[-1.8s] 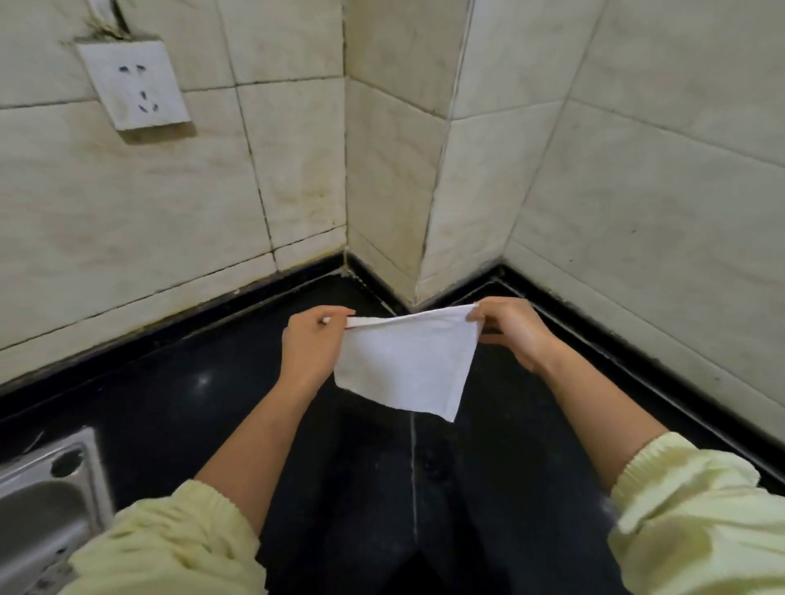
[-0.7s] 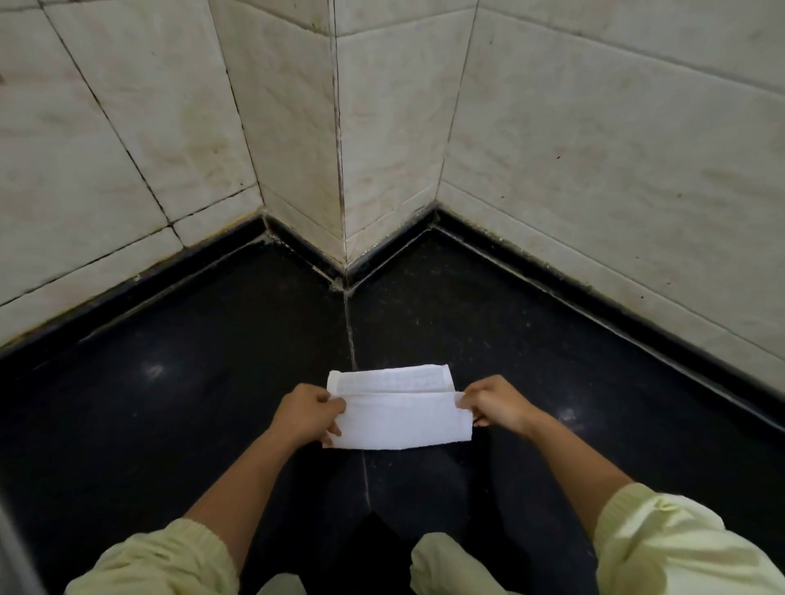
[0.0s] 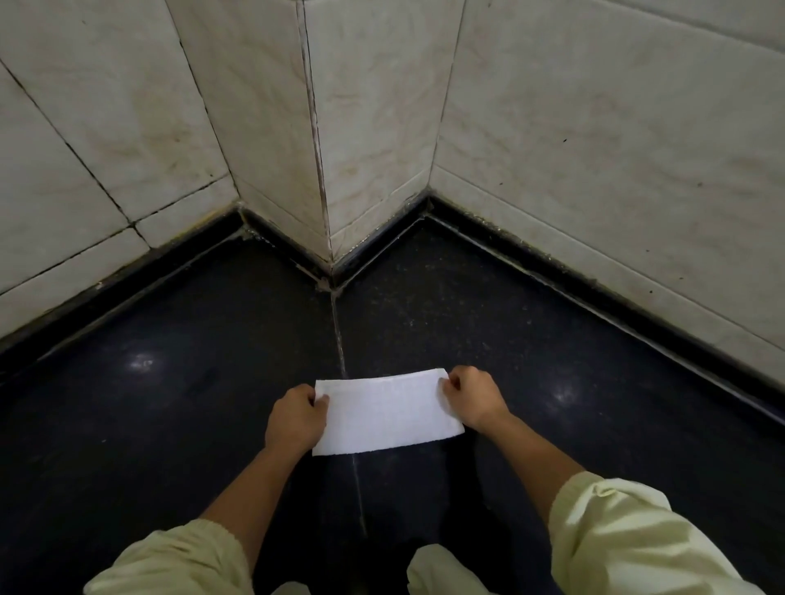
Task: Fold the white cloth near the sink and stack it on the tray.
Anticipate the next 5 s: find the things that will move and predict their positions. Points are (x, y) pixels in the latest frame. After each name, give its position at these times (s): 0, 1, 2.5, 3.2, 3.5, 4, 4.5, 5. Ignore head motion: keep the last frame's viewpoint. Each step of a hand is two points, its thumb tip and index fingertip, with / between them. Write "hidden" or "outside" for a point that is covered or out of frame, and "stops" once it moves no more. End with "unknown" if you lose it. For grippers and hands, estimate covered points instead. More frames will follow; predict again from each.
white cloth: (385, 412) (382, 413) (343, 409) (345, 418) (347, 418) (362, 438) (413, 432) (575, 515)
left hand: (323, 394)/(320, 408) (343, 439)/(325, 419) (314, 428)/(311, 419) (325, 435)/(312, 417) (317, 428)/(305, 412) (335, 447)/(338, 441) (397, 444)/(404, 430) (544, 509)/(537, 475)
right hand: (446, 376)/(454, 394) (450, 417)/(463, 429) (333, 419)/(333, 409) (374, 399)/(367, 403) (394, 415)/(392, 412) (391, 432)/(383, 424) (439, 430)/(422, 409) (625, 552)/(612, 514)

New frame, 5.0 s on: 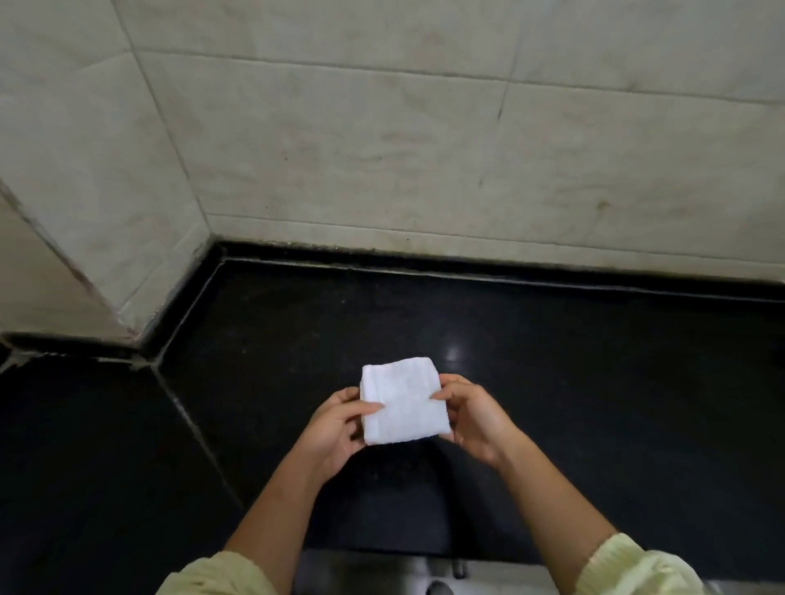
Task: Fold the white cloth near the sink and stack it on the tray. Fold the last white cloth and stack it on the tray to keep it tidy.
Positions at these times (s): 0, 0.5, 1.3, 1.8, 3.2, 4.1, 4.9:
white cloth: (404, 401) (724, 431) outside outside outside outside hidden
left hand: (382, 410)/(375, 393) (653, 419)/(637, 385) outside outside outside outside outside
right hand: (435, 401)/(423, 385) (721, 438)/(712, 416) outside outside outside outside outside

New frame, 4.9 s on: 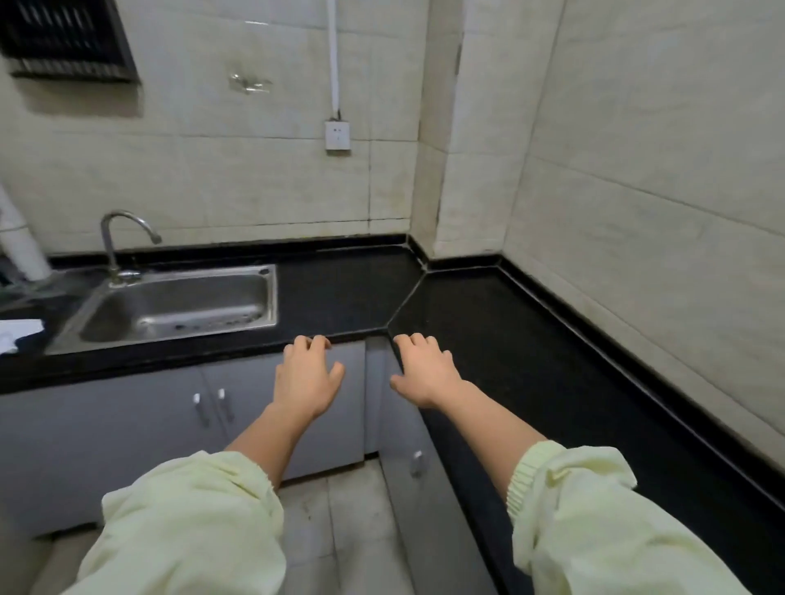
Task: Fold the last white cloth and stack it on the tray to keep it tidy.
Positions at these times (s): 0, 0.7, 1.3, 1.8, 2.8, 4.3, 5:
white cloth: (15, 332) (15, 332) (15, 332) outside (64, 284) (541, 362) (617, 408)
left hand: (335, 360)/(325, 345) (176, 305)/(165, 300) (14, 323)/(5, 321) outside (37, 246)/(46, 251) (531, 309)/(524, 313) (588, 368)/(581, 379)
right hand: (392, 372)/(398, 338) (219, 306)/(220, 288) (66, 311)/(71, 301) (5, 332)/(4, 323) (78, 272)/(73, 266) (600, 349)/(596, 359) (682, 452)/(679, 451)

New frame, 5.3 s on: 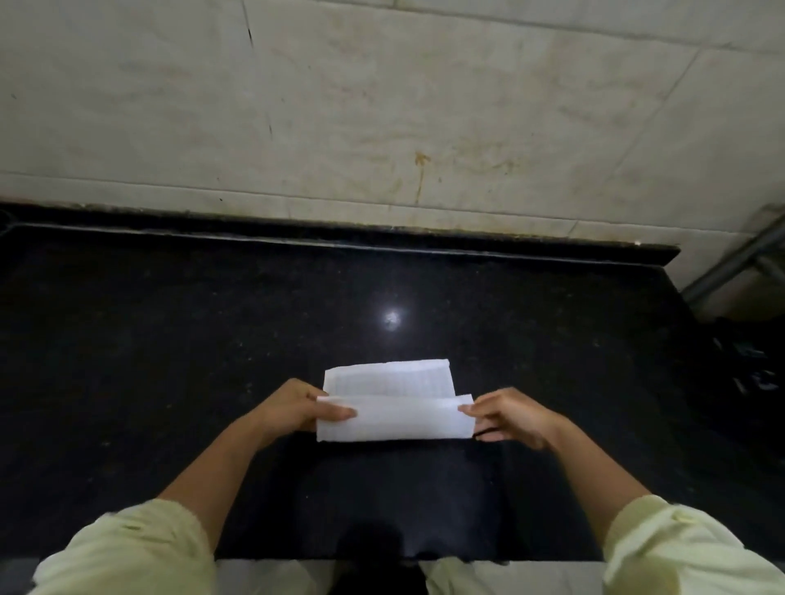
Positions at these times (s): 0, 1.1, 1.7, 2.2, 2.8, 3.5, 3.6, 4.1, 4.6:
white cloth: (392, 402) (390, 390) (388, 390) (387, 394) (386, 393) (343, 392) (339, 394) (339, 391) (346, 397)
left hand: (353, 417)/(348, 419) (336, 366)/(324, 389) (352, 411)/(334, 411) (351, 410)/(330, 406) (349, 410)/(327, 407) (333, 408)/(326, 395) (331, 409)/(325, 394) (318, 383)/(324, 396) (328, 404)/(324, 394)
right hand: (461, 413)/(459, 417) (446, 366)/(451, 381) (435, 392)/(440, 400) (445, 398)/(468, 394) (440, 385)/(448, 388) (350, 389)/(359, 385) (341, 391)/(349, 389) (339, 397)/(329, 403) (371, 441)/(397, 433)

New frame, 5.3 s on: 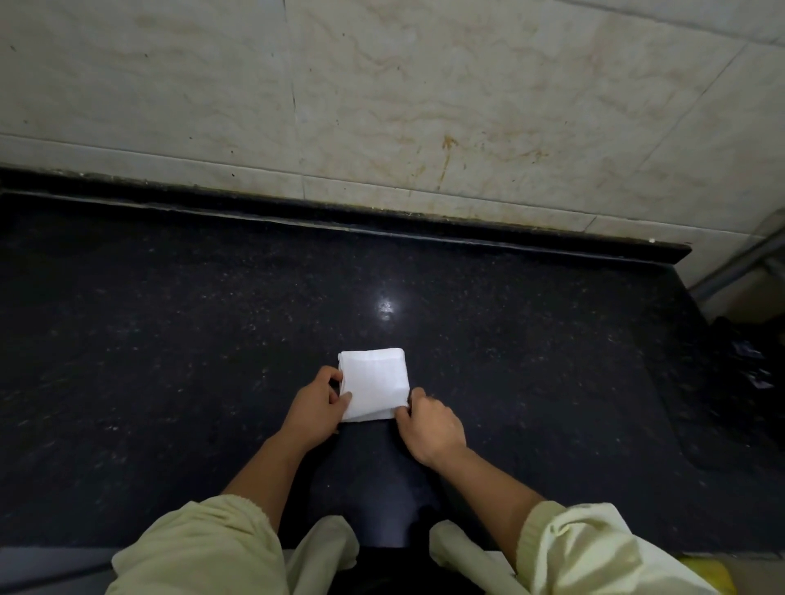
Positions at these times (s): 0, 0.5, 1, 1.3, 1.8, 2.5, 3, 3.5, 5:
white cloth: (373, 384) (375, 387) (385, 388) (406, 382) (530, 373) outside outside outside outside
left hand: (349, 391)/(343, 377) (344, 391)/(331, 380) (365, 397)/(364, 397) (383, 385)/(387, 377) (509, 370)/(514, 352) outside outside outside outside
right hand: (403, 401)/(411, 406) (416, 392)/(416, 389) (406, 389)/(400, 382) (429, 388)/(415, 376) (560, 379)/(550, 365) outside outside outside outside

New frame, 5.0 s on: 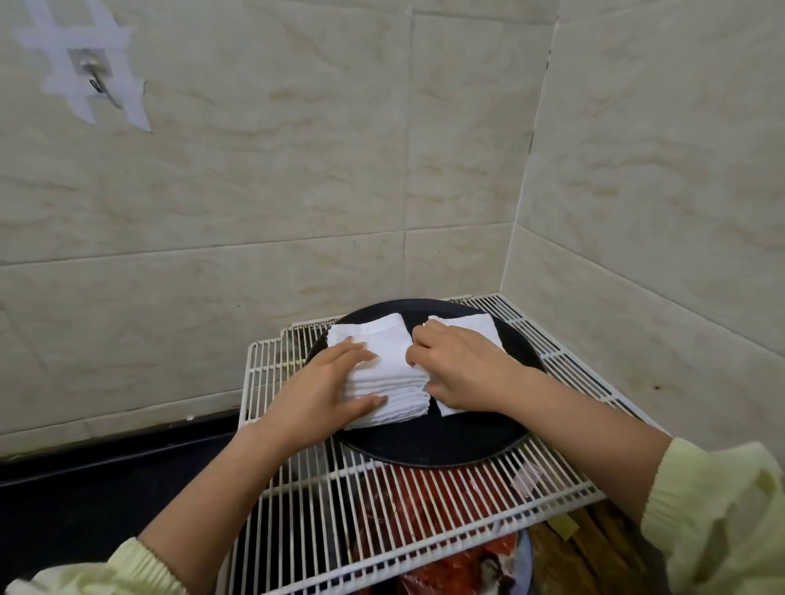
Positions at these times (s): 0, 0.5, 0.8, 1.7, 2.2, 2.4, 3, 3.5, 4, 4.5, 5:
left hand: (386, 397)/(379, 350) (379, 402)/(370, 350) (360, 343)/(355, 321) (347, 338)/(325, 342) (326, 305)/(334, 316) (343, 301)/(364, 327) (356, 304)/(373, 334) (350, 307)/(367, 335) (352, 309)/(368, 338) (371, 316)/(380, 328) (385, 296)/(394, 292)
right hand: (436, 379)/(426, 364) (424, 379)/(416, 369) (413, 326)/(420, 343) (415, 341)/(400, 343) (393, 343)/(395, 324) (391, 383)/(388, 346) (376, 388)/(380, 384) (363, 416)/(367, 386) (362, 408)/(360, 385) (398, 422)/(367, 416) (483, 344)/(469, 338)

